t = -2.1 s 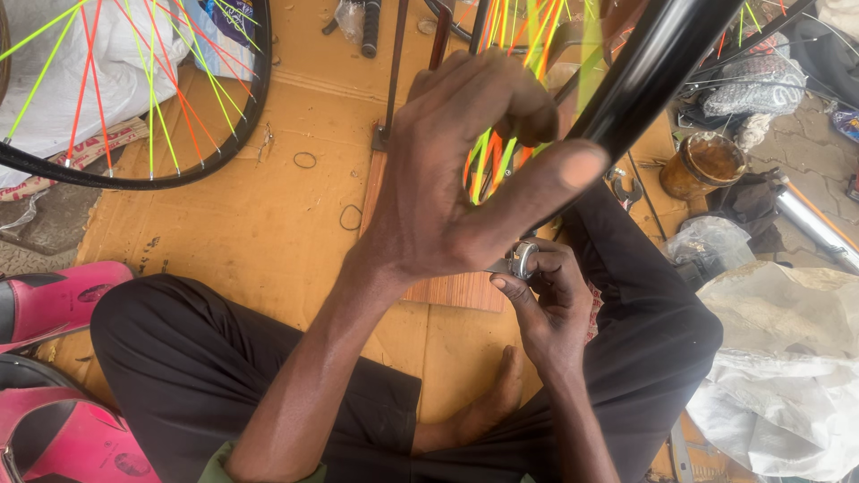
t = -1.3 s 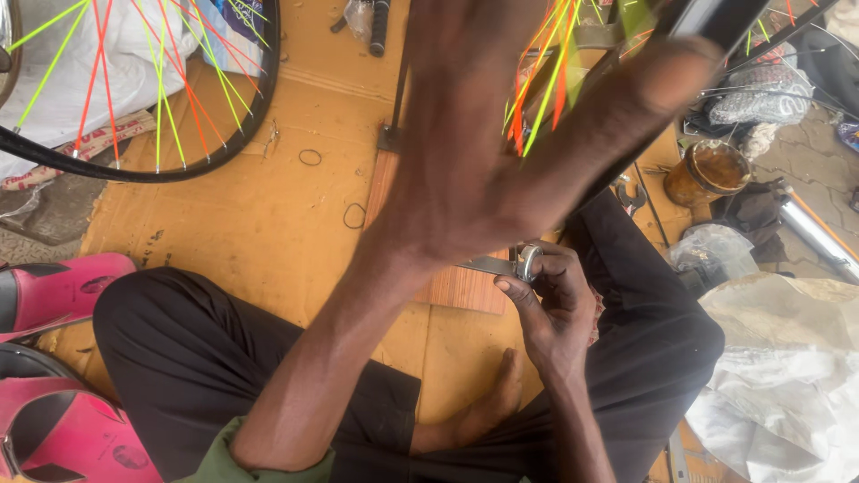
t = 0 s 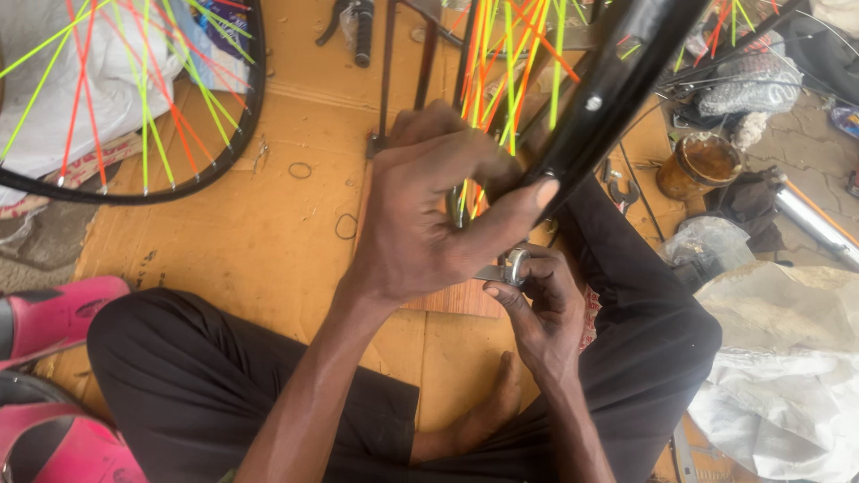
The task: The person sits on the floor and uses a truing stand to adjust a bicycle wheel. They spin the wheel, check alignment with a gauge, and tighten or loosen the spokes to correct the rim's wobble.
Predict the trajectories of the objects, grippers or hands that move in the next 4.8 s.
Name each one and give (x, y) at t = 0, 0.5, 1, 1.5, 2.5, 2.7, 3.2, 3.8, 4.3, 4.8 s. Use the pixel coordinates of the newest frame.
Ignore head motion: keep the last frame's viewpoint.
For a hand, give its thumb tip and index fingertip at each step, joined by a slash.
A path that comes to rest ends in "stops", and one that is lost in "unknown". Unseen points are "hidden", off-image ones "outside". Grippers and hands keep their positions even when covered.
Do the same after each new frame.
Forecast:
black bicycle wheel with neon yellow and orange spokes: (557, 87) (592, 65) outside outside outside outside outside outside outside outside
round silver spoke wrench: (514, 266) (552, 237) (622, 101) hidden hidden hidden hidden hidden hidden outside
left hand: (539, 194)/(513, 198) (548, 186)/(530, 187) (540, 82)/(518, 85) (548, 182)/(552, 128) (576, 150)/(582, 104) (583, 139)/(594, 96) (576, 150)/(589, 111) (576, 170)/(576, 116) (570, 159)/(568, 106) (570, 165)/(569, 119)
right hand: (488, 289)/(511, 276) (530, 259)/(563, 236) (576, 131)/(640, 69) outside outside outside outside outside outside outside

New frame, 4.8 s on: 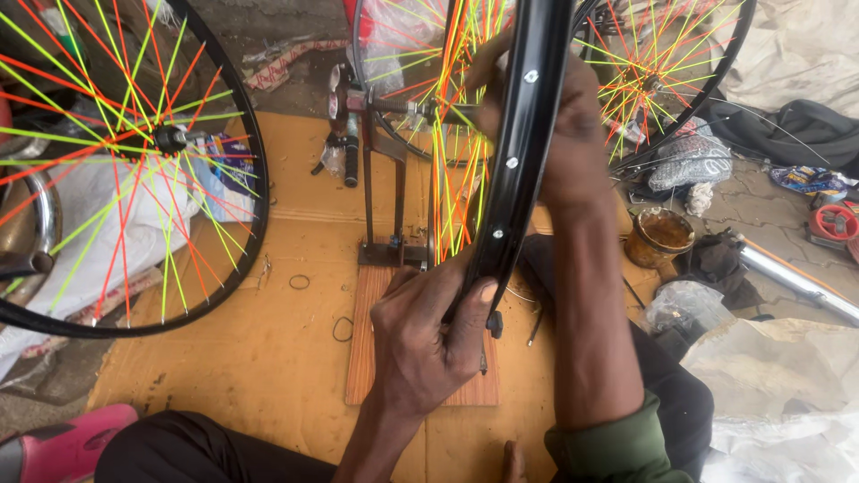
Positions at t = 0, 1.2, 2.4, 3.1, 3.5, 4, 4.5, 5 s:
round silver spoke wrench: (506, 62) hidden (485, 136) hidden hidden hidden hidden hidden
left hand: (488, 281)/(483, 247) (483, 283)/(482, 250) (487, 277)/(462, 307) (490, 271)/(486, 274) (489, 263)/(473, 288) (495, 260)/(473, 281) (498, 265)/(488, 229) (490, 258)/(483, 232)
right hand: (484, 101)/(497, 69) (463, 118)/(510, 120) (478, 150)/(515, 136) (541, 100)/(511, 80) (490, 112)/(542, 96) (511, 98)/(537, 98) (548, 116)/(509, 102) (477, 104)/(542, 120)

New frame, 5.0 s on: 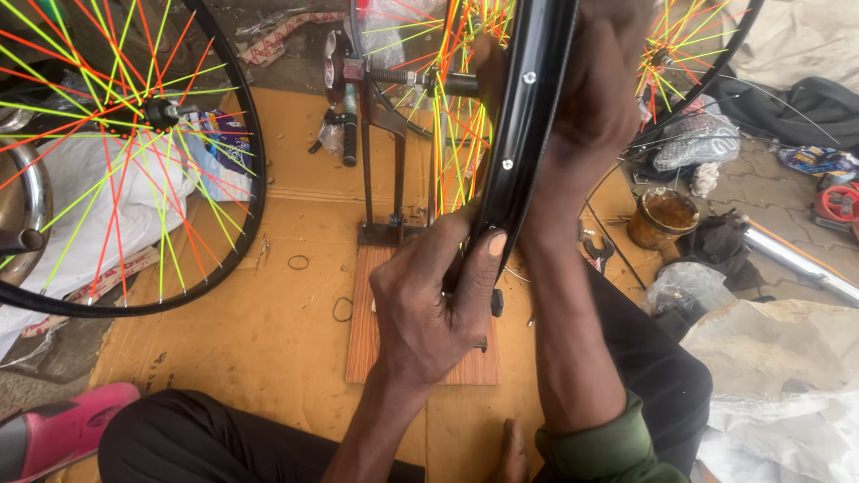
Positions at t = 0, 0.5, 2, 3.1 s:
black bicycle wheel with neon yellow and orange spokes: (502, 118) (503, 116) (503, 127) (478, 224)
left hand: (495, 233)/(488, 206) (493, 231)/(474, 234) (512, 163)/(487, 100) (376, 261)/(415, 252)
right hand: (483, 69)/(552, 85) (448, 97)/(512, 86) (506, 128)/(525, 133) (467, 358)/(478, 344)

